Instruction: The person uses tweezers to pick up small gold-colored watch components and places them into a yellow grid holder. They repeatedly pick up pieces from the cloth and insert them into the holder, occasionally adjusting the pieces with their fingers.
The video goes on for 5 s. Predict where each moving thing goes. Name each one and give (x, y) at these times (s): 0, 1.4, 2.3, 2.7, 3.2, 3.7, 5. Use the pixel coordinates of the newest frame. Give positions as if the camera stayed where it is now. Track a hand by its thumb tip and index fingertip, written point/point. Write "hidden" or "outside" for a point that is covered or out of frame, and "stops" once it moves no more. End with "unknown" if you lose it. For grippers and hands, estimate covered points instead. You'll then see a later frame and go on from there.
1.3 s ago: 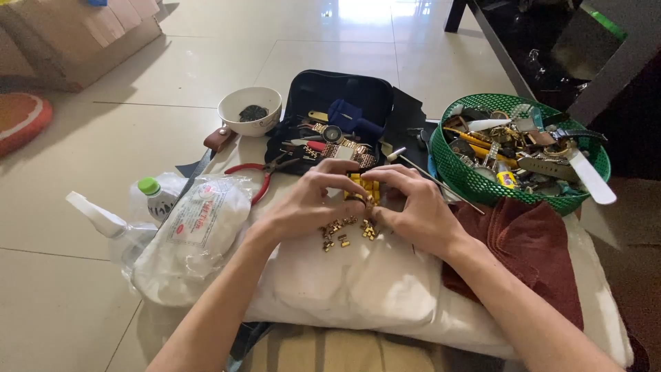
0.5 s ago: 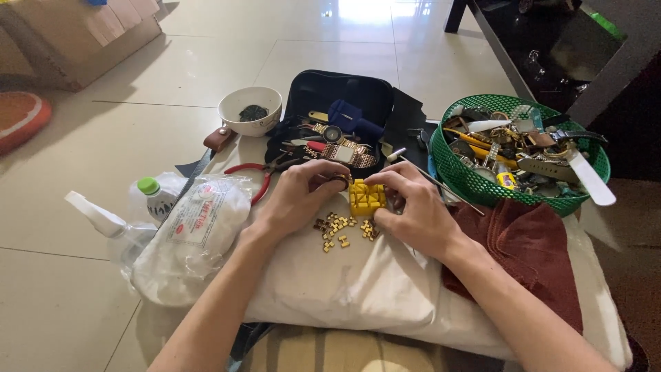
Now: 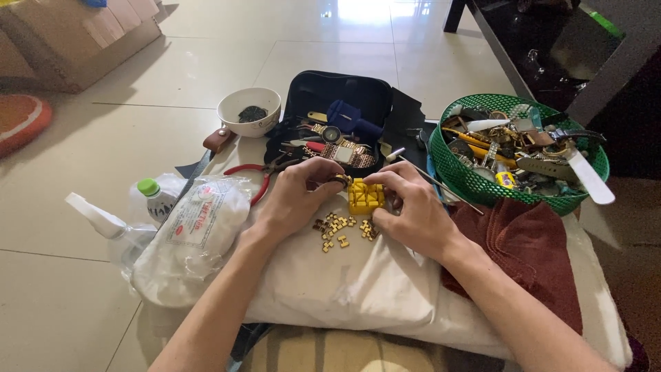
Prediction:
small watchmaker's hammer: (435, 180) (424, 178) (401, 187) (406, 178) (404, 184) stops
right hand: (381, 214)/(364, 182) (422, 181)/(419, 171) (405, 195)/(397, 182) (415, 189)/(401, 175) (412, 189)/(400, 181) stops

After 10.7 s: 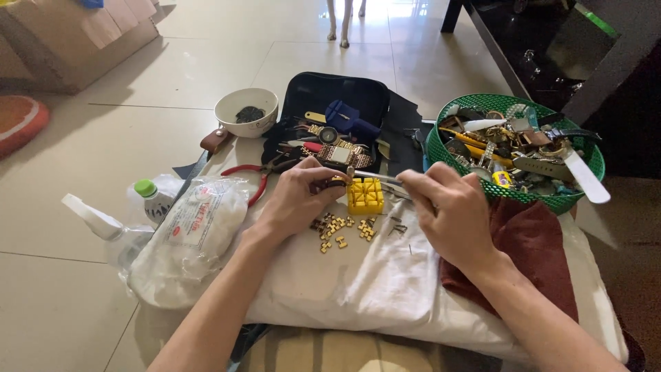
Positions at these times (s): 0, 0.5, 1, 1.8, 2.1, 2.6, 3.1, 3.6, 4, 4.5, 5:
right hand: (407, 187)/(398, 180) (402, 191)/(392, 183) (403, 188)/(394, 181) (403, 187)/(393, 180) (401, 184)/(394, 177) (403, 182)/(395, 177) (405, 183)/(399, 179) (412, 187)/(403, 181) (418, 179)/(413, 177) (413, 180)/(409, 180) (410, 184)/(409, 181)

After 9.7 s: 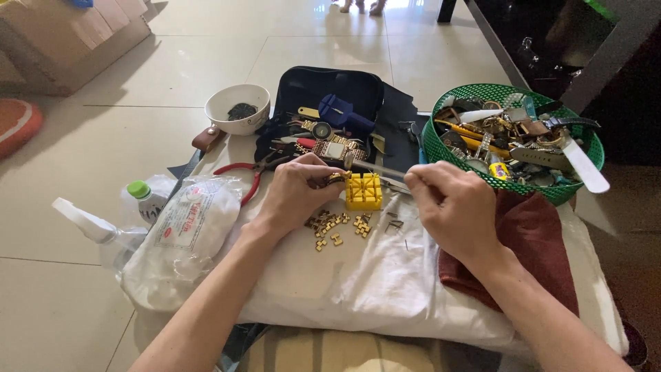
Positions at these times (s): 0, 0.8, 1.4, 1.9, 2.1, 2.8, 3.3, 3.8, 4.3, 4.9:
left hand: (341, 192)/(344, 173) (342, 191)/(344, 172) (342, 191)/(343, 173) (335, 188)/(341, 171) (338, 181)/(341, 170) (336, 179)/(338, 175) (337, 181)/(339, 175) (337, 183)/(339, 177) (336, 183)/(340, 175) (335, 164)/(333, 156)
right hand: (405, 176)/(406, 175) (403, 180)/(404, 180) (407, 176)/(406, 178) (413, 177)/(410, 175) (408, 184)/(407, 181) (353, 224)/(351, 218) (329, 229)/(330, 224) (334, 229)/(334, 218) (343, 229)/(336, 220) (342, 221)/(327, 216)

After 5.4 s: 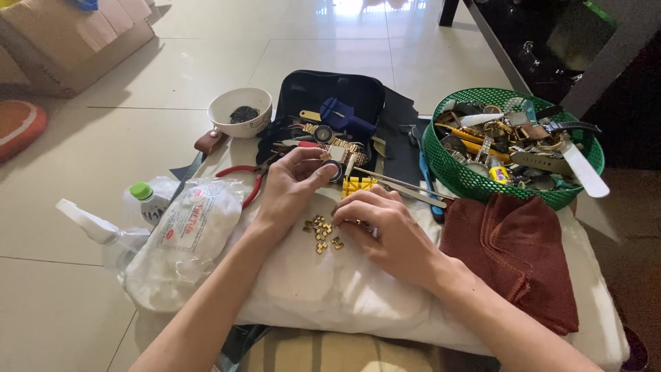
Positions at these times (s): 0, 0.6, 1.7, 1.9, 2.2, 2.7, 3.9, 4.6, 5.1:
gold watch with dark dial: (332, 169) (340, 174) (345, 185) (344, 188) (336, 190) (330, 188) stops
small gold watch link: (337, 210) (360, 182) (359, 183) (360, 184) (357, 186) (349, 207) hidden hidden hidden
left hand: (336, 169)/(326, 153) (351, 184)/(345, 163) (355, 194)/(352, 173) (354, 197)/(352, 181) (352, 196)/(354, 186) (349, 196)/(349, 185) (352, 194)/(352, 182) stops
right hand: (341, 227)/(329, 223) (368, 190)/(362, 176) (366, 191)/(364, 178) (364, 191)/(362, 176) (356, 192)/(357, 182) (357, 216)/(348, 209) (369, 222)/(354, 217) (379, 227)/(363, 219) (376, 215)/(366, 210)

